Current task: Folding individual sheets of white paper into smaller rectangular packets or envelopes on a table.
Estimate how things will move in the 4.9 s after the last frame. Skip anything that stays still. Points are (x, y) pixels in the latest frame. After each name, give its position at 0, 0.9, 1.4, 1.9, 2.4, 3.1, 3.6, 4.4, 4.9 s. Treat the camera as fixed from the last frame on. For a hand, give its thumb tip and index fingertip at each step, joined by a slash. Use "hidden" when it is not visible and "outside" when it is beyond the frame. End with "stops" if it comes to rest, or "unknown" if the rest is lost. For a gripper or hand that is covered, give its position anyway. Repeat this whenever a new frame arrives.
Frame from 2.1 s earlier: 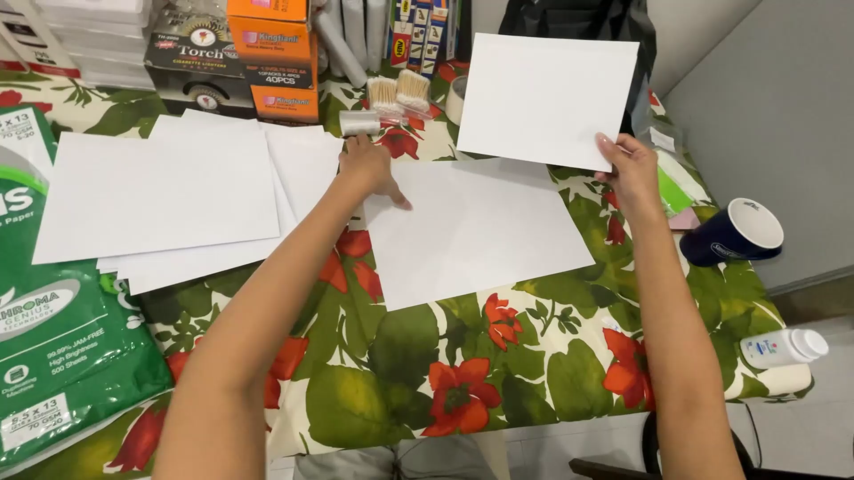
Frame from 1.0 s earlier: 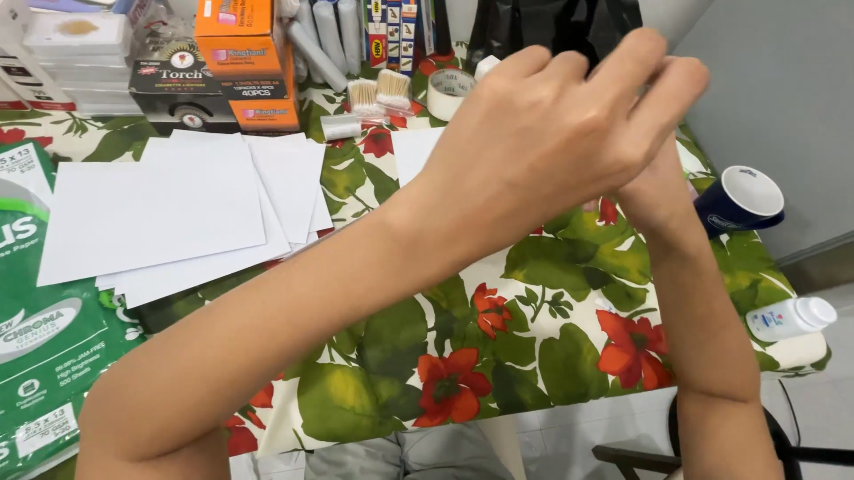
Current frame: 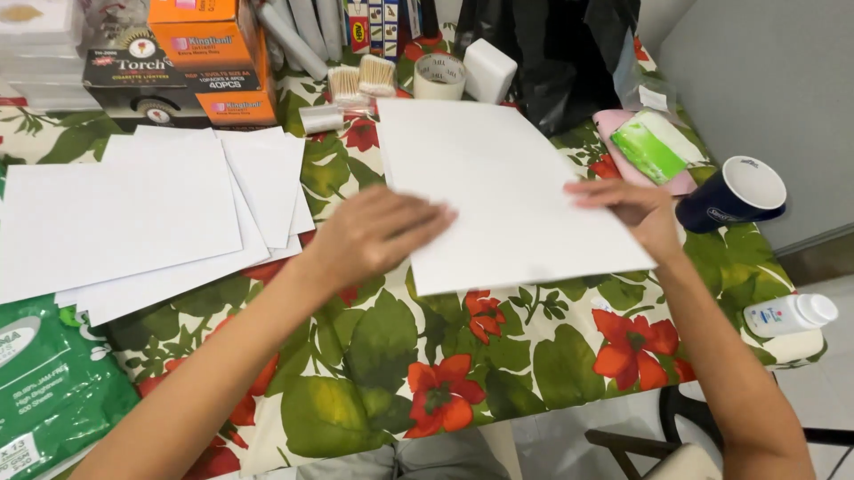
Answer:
large white paper sheet: (496, 197) (661, 105) (619, 135) (548, 93) (484, 128) (488, 187) (458, 171) (470, 169) (481, 196)
small white paper sheet: (434, 174) (459, 175) (462, 232) stops
left hand: (432, 224)/(449, 225) (452, 209)/(435, 163) (466, 179)/(419, 87) (466, 100)/(466, 84) (406, 166)/(428, 149) (417, 233)/(417, 229) (392, 202)/(390, 222) (403, 193)/(435, 160) (445, 238)/(461, 192)
right hand: (584, 236)/(582, 202) (752, 138)/(755, 132) (736, 27)/(736, 22) (688, 14)/outside (605, 130)/(599, 117) (557, 206)/(556, 199) (529, 174)/(546, 133) (523, 175)/(528, 146) (534, 180)/(531, 157)

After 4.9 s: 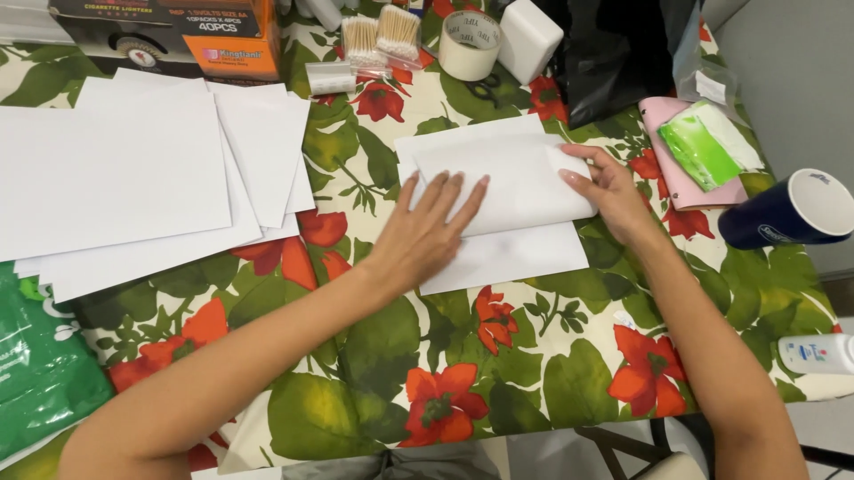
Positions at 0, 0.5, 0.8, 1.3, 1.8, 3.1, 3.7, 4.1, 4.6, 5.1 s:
large white paper sheet: (504, 187) (489, 187) (491, 185) (489, 179) stops
left hand: (458, 232)/(483, 183) (456, 233)/(479, 193) (460, 236)/(487, 194) (471, 234)/(456, 183) (473, 235)/(450, 182) (465, 228)/(432, 177) (463, 226)/(433, 180) (462, 226)/(433, 179) (452, 206)/(428, 165) (423, 196)/(418, 164)
right hand: (565, 174)/(566, 146) (553, 182)/(553, 153) (558, 171)/(562, 144) (558, 168)/(569, 140) (564, 176)/(568, 148) (541, 180)/(545, 154) (538, 181)/(539, 164) (538, 183)/(537, 165) (537, 182)/(536, 165) (549, 170)/(542, 164)

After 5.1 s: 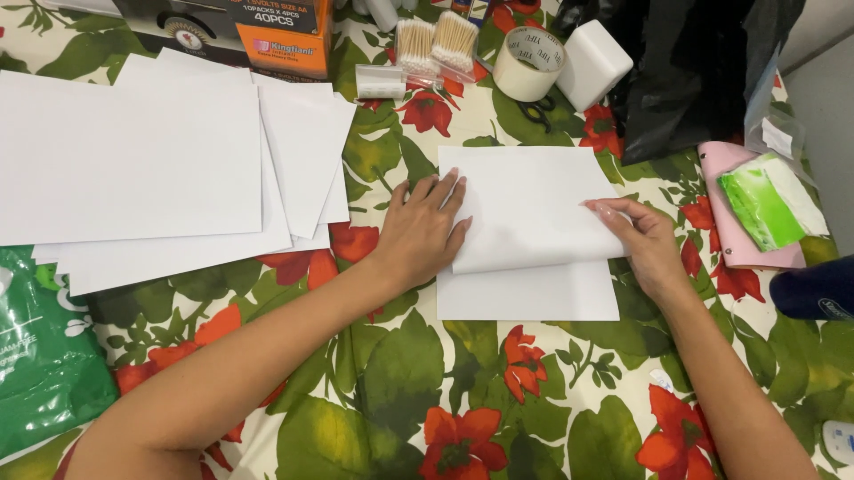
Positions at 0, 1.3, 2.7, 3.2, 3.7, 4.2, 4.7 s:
left hand: (464, 220)/(462, 185) (484, 237)/(470, 189) (468, 250)/(462, 183) (443, 214)/(456, 188) (457, 246)/(456, 189) stops
right hand: (601, 209)/(592, 200) (587, 220)/(586, 204) (500, 291)/(490, 248) (493, 291)/(470, 268) (500, 292)/(468, 275) (479, 313)/(455, 278) (465, 324)/(445, 278)

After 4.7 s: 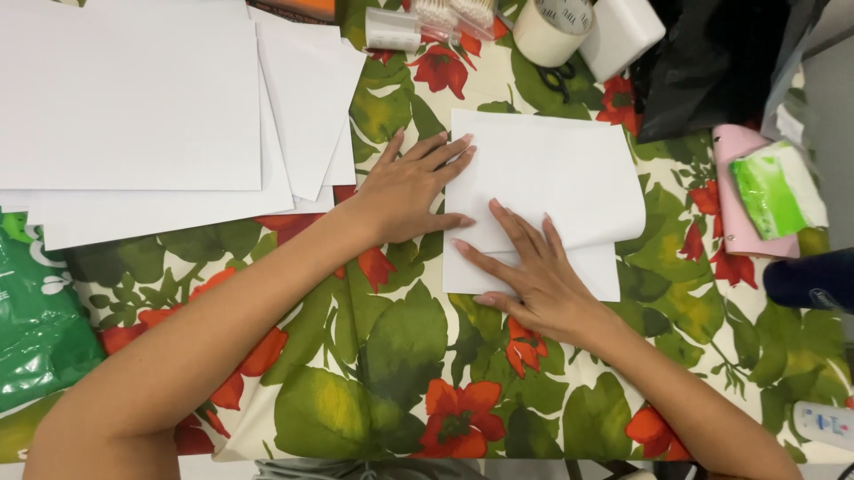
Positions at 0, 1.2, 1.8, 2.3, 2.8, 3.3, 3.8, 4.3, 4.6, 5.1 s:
large white paper sheet: (544, 184) (553, 183) (548, 182) (548, 191) (545, 189) (548, 184) (541, 184) (513, 179) stops
left hand: (470, 222)/(469, 159) (482, 247)/(468, 151) (477, 258)/(465, 151) (479, 260)/(467, 152) (478, 262)/(466, 149) (510, 257)/(465, 149) (503, 271)/(471, 141) (497, 245)/(503, 187) stops
right hand: (474, 298)/(455, 249) (480, 304)/(477, 233) (517, 309)/(527, 240) (478, 319)/(488, 243) (556, 319)/(550, 274) (577, 311)/(573, 274) (633, 224)/(661, 199) (598, 217)/(622, 189) (513, 286)/(522, 235) (569, 270)/(583, 229)

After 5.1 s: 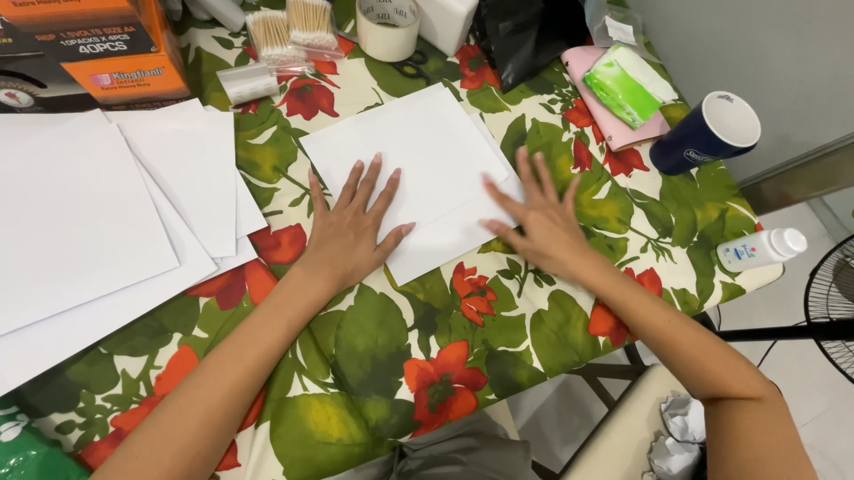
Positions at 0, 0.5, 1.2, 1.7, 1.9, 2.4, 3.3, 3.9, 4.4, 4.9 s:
large white paper sheet: (407, 163) (409, 163) (408, 163) (409, 159) (409, 161) (383, 95) (431, 147) (443, 219) (446, 217) (439, 214)
left hand: (413, 224)/(399, 177) (413, 222)/(399, 176) (414, 227)/(399, 176) (407, 231)/(396, 178) (407, 233)/(395, 178) (295, 116)/(288, 102) (335, 131)/(352, 149) (374, 218)/(357, 158) (394, 177)/(383, 156) (392, 174)/(395, 159)
right hand: (483, 221)/(483, 182) (491, 209)/(494, 170) (458, 90)/(461, 85) (462, 94)/(461, 91) (460, 111)/(461, 114) (486, 58)/(480, 57) (512, 109)/(508, 57) (452, 181)/(441, 150) (458, 170)/(450, 143) (449, 185)/(412, 133)

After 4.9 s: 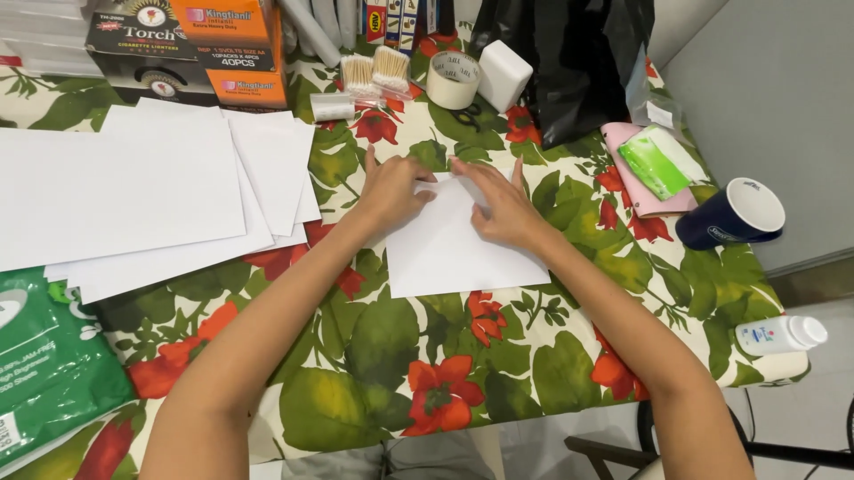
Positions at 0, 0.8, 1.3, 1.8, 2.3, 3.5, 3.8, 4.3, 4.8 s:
left hand: (429, 194)/(434, 182) (434, 188)/(438, 175) (436, 189)/(443, 177) (446, 185)/(450, 181) (441, 186)/(448, 179) (433, 197)/(446, 175) (438, 202)/(450, 189) (450, 209)/(452, 183) (449, 214)/(451, 187)
right hand: (477, 212)/(452, 162) (474, 205)/(462, 157) (472, 204)/(463, 176) (473, 204)/(457, 170) (474, 203)/(466, 183) (477, 200)/(462, 193) (478, 198)/(463, 188) (478, 203)/(458, 193) (484, 208)/(456, 166)

